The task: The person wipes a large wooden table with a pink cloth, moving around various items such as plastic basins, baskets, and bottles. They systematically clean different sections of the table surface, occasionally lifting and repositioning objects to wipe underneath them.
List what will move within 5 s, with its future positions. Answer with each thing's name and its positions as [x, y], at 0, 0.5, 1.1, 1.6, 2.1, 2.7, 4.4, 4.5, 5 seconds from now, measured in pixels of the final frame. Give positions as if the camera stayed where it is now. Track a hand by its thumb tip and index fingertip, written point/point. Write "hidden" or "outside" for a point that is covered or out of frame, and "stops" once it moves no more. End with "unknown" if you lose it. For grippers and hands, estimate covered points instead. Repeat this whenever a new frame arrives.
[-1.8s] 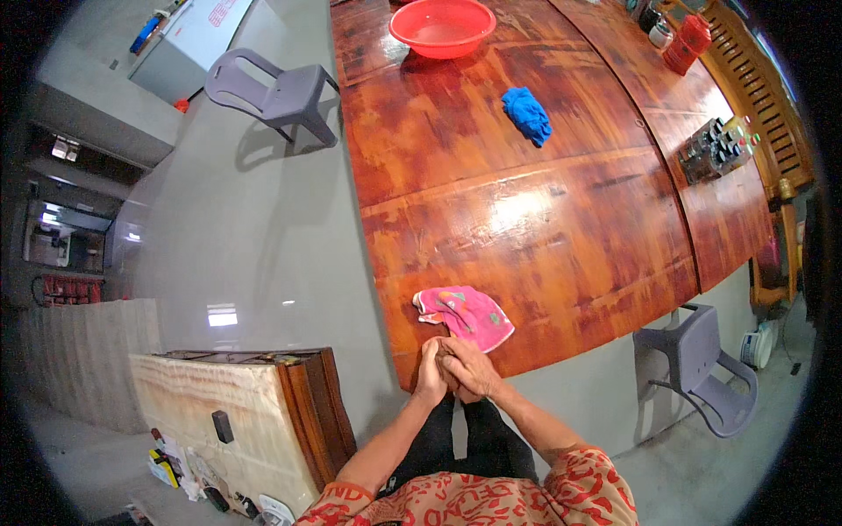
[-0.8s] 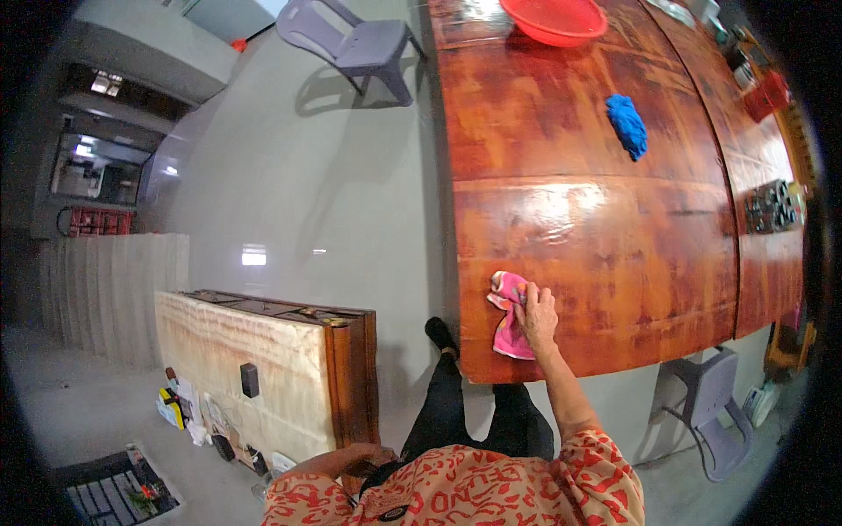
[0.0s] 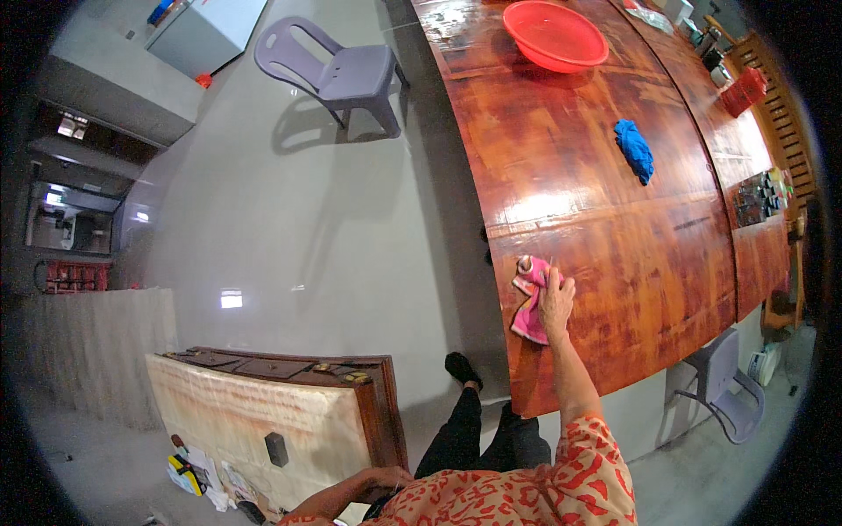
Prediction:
pink patterned cloth: [534, 300] [548, 299] [548, 299] [548, 299] [548, 299] [548, 299] [548, 316] [543, 323] [552, 268]
left hand: [411, 487]/[416, 491] [413, 482]/[416, 480] [453, 508]/[452, 496] [477, 512]/[468, 510] [492, 522]/outside outside [378, 449]/[376, 446] [375, 439]/[372, 437] [371, 398]/[367, 397]
right hand: [546, 285]/[552, 269] [504, 420]/[503, 411] [566, 501]/[554, 490] [583, 501]/[571, 490] [582, 496]/[569, 485] [561, 512]/[542, 504] [530, 316]/[535, 295] [524, 326]/[527, 303] [535, 270]/[532, 247]

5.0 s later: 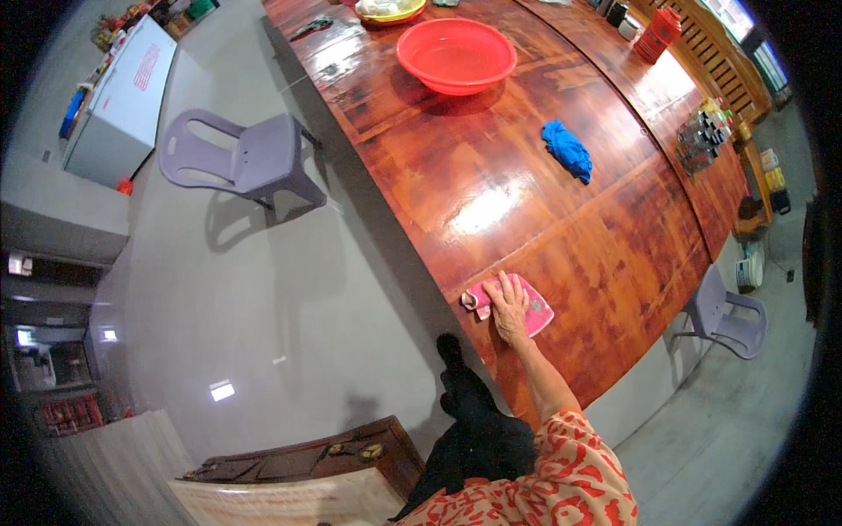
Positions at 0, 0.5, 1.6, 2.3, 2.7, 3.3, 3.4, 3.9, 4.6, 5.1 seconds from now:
pink patterned cloth: [512, 304] [529, 216] [488, 250] [507, 141] [480, 159] [451, 166] [453, 153] [440, 139] [417, 142] [391, 124]
left hand: [393, 477]/[389, 476] [374, 444]/[370, 446] [330, 409]/[326, 413] [328, 322]/[334, 305] [401, 238]/[406, 204] [394, 250]/[408, 209] [393, 253]/[407, 210] [397, 252]/[409, 211] [388, 226]/[381, 192] [370, 198]/[361, 176]
right hand: [496, 305]/[486, 287] [520, 223]/[524, 200] [477, 259]/[477, 237] [497, 155]/[498, 135] [466, 173]/[472, 153] [441, 185]/[440, 162] [443, 169]/[442, 148] [431, 159]/[428, 141] [408, 167]/[399, 148] [386, 149]/[375, 133]

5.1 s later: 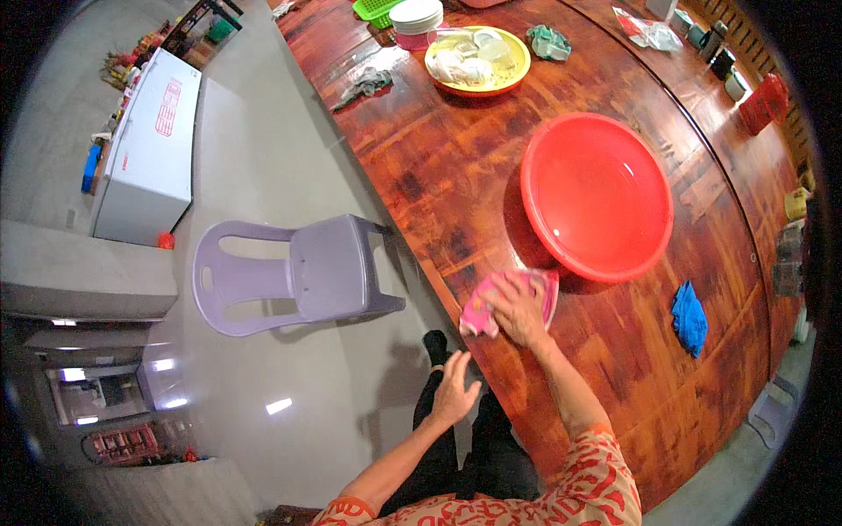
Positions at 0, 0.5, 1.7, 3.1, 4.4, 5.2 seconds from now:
pink patterned cloth: [510, 301] [495, 254] [445, 240] [494, 143] [579, 324] [522, 315]
left hand: [479, 382]/[466, 351] [453, 328]/[441, 289] [423, 329]/[415, 294] [408, 289]/[417, 247] [427, 328]/[436, 303] [433, 337]/[440, 308]
right hand: [496, 311]/[483, 293] [481, 264]/[469, 243] [431, 252]/[419, 235] [480, 147]/[486, 124] [570, 303]/[593, 296] [511, 312]/[523, 295]

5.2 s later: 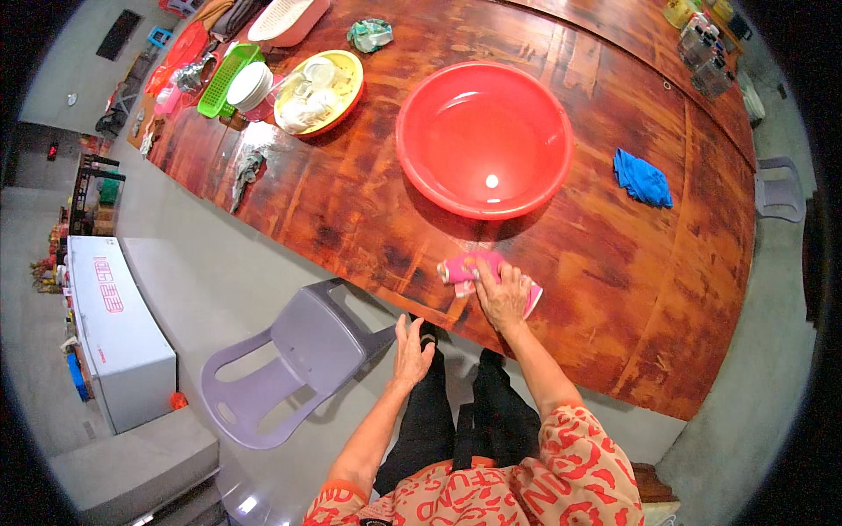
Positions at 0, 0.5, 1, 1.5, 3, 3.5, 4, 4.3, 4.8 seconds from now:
pink patterned cloth: [489, 279] [435, 263] [382, 189] [323, 211] [267, 150] [285, 191] [367, 242] [375, 248] [310, 211]
grey rag: [247, 171] [247, 171] [247, 171] [247, 171] [248, 209] [246, 218] [328, 192] [362, 176] [354, 164]
left hand: [430, 344]/[419, 317] [398, 307]/[390, 285] [363, 296]/[349, 263] [365, 299]/[354, 268] [249, 227]/[248, 213] [254, 225]/[249, 222] [330, 201]/[333, 193] [372, 182]/[377, 164] [266, 208]/[243, 199]
right hand: [480, 282]/[480, 262] [431, 260]/[418, 244] [377, 191]/[367, 175] [318, 219]/[305, 212] [262, 159]/[253, 153] [278, 202]/[267, 197] [357, 255]/[343, 247] [356, 263]/[345, 254] [306, 222]/[292, 217]

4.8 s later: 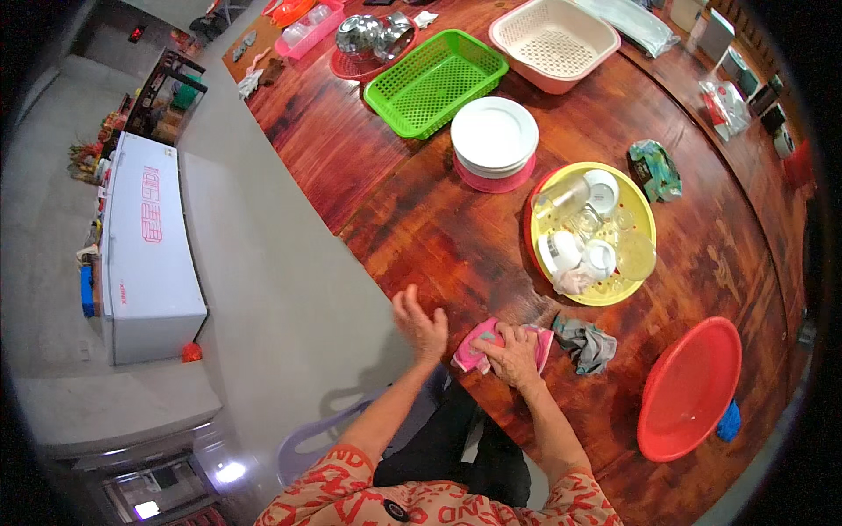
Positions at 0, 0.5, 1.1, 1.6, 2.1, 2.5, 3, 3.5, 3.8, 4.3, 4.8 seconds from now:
pink patterned cloth: [501, 348] [465, 249] [465, 274] [466, 303] [450, 316] [458, 278] [463, 277] [442, 262] [427, 205] [417, 231] [416, 288]
left hand: [440, 311]/[415, 289] [435, 303]/[404, 307] [435, 289]/[414, 283] [443, 287]/[441, 277] [430, 289]/[426, 282] [427, 301]/[391, 294] [428, 297]/[398, 301] [424, 306]/[407, 314] [435, 310]/[410, 321] [437, 303]/[418, 308] [389, 300]/[408, 295]
right hand: [490, 356]/[477, 345] [466, 246]/[464, 227] [459, 263]/[464, 263] [475, 284]/[471, 285] [477, 305]/[472, 303] [457, 306]/[466, 268] [443, 293]/[442, 263] [435, 275]/[426, 251] [419, 215]/[413, 195] [411, 242]/[400, 224] [411, 302]/[396, 283]

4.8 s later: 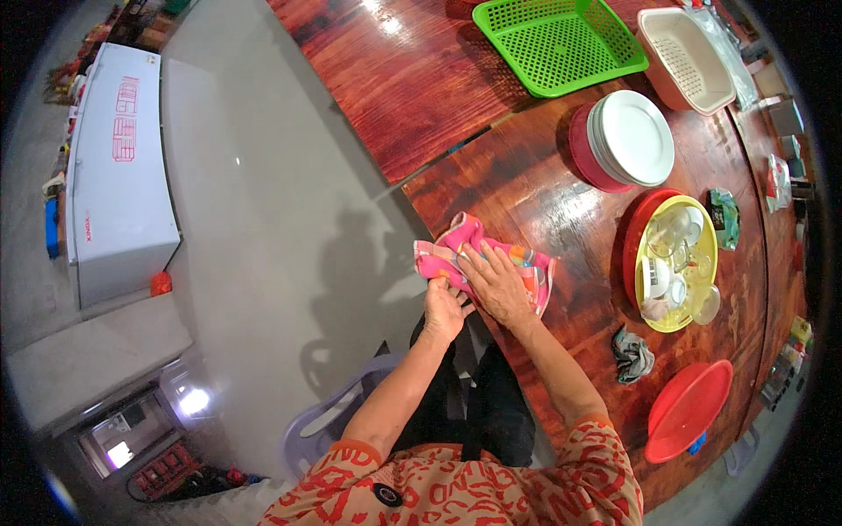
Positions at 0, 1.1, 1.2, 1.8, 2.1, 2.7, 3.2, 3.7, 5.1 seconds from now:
pink patterned cloth: [483, 267] [493, 158] [493, 164] [529, 271] [571, 214] [487, 247] [449, 148] [461, 103] [431, 117]
left hand: [439, 271]/[457, 265] [447, 251]/[445, 251] [447, 251]/[445, 250] [440, 241]/[440, 241] [443, 244]/[439, 242] [431, 239]/[439, 238] [402, 183]/[392, 180] [418, 198]/[403, 183] [420, 203]/[403, 186]
right hand: [473, 282]/[460, 257] [484, 164]/[483, 138] [484, 171]/[483, 144] [525, 280]/[524, 256] [564, 221]/[567, 196] [473, 262]/[466, 235] [450, 161]/[434, 136] [451, 111]/[450, 86] [413, 132]/[414, 104]

